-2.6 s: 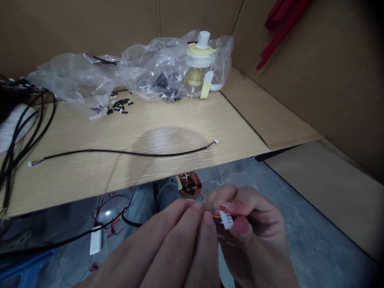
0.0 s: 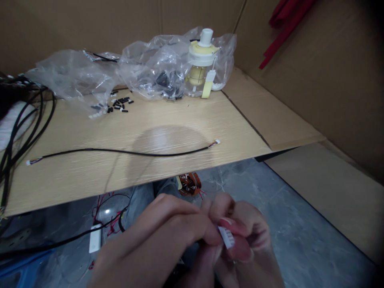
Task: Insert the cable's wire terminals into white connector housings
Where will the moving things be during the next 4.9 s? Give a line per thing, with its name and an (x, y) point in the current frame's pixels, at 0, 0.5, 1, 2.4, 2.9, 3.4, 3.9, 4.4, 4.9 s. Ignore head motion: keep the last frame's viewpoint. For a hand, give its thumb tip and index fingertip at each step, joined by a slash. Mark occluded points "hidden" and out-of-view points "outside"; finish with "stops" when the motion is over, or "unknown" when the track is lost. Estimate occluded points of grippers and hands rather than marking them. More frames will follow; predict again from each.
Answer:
black cable with coloured wire ends: (99, 228) (99, 228) (102, 226) (91, 235) (129, 208) (123, 203) (88, 238) (217, 244) hidden
white connector housing: (227, 237) (227, 230) (230, 231) (231, 217) (232, 239) (238, 214) (253, 218) (236, 244) hidden
left hand: (206, 245)/(221, 248) (201, 237)/(223, 230) (203, 240)/(227, 235) (208, 234)/(222, 247) unknown
right hand: (218, 250)/(237, 248) (227, 226)/(236, 234) (231, 229)/(241, 233) (243, 209)/(230, 208) (234, 253)/(229, 229) (250, 217)/(238, 205) (261, 215)/(264, 211) (244, 243)/(241, 235) unknown

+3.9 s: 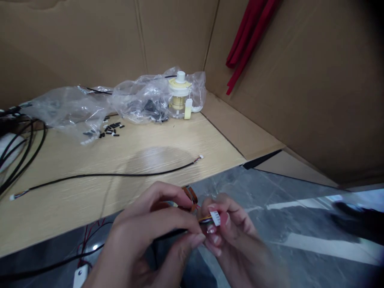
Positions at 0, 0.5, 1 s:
black cable with coloured wire ends: (90, 253) (190, 242) hidden
white connector housing: (215, 218) (202, 238) (193, 205)
left hand: (191, 228)/(206, 241) (182, 241)/(184, 260) (165, 213)/(183, 208)
right hand: (221, 215)/(222, 211) (207, 236)/(204, 231) (198, 209)/(208, 203)

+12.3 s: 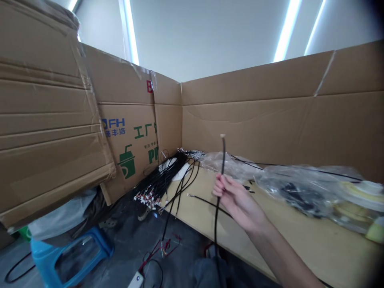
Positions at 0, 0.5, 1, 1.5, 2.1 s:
black cable with coloured wire ends: (216, 220) (168, 183) (167, 177) hidden hidden
white connector housing: (223, 136) (192, 136) hidden hidden hidden
right hand: (219, 174)/(219, 177) (183, 140)/(179, 141) (177, 152)/(177, 153) (179, 173)/(180, 173) (183, 166)/(183, 167)

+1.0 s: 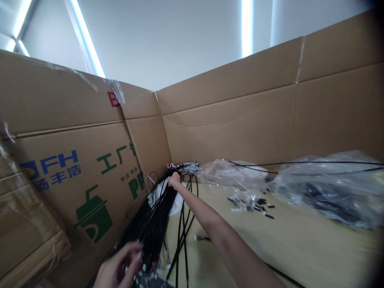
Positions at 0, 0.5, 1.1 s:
left hand: (141, 244)/(141, 236) (170, 211)/(172, 197) (171, 213)/(172, 199)
right hand: (165, 173)/(166, 174) (174, 204)/(175, 203) (177, 193)/(178, 192)

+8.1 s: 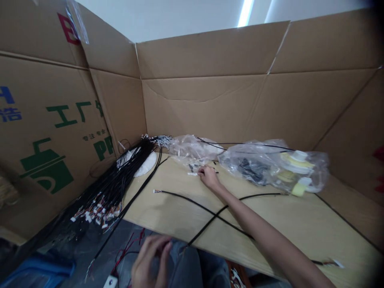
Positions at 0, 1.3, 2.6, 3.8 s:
black cable with bare terminals: (221, 210) (223, 210) (260, 231) (283, 248)
small black sleeve: hidden hidden (193, 270) (181, 268)
left hand: (170, 237)/(170, 232) (174, 249)/(172, 245) (184, 268)/(202, 264) (215, 268)/(197, 280)
right hand: (196, 171)/(198, 170) (177, 258)/(172, 233) (214, 253)/(206, 260) (219, 266)/(213, 271)

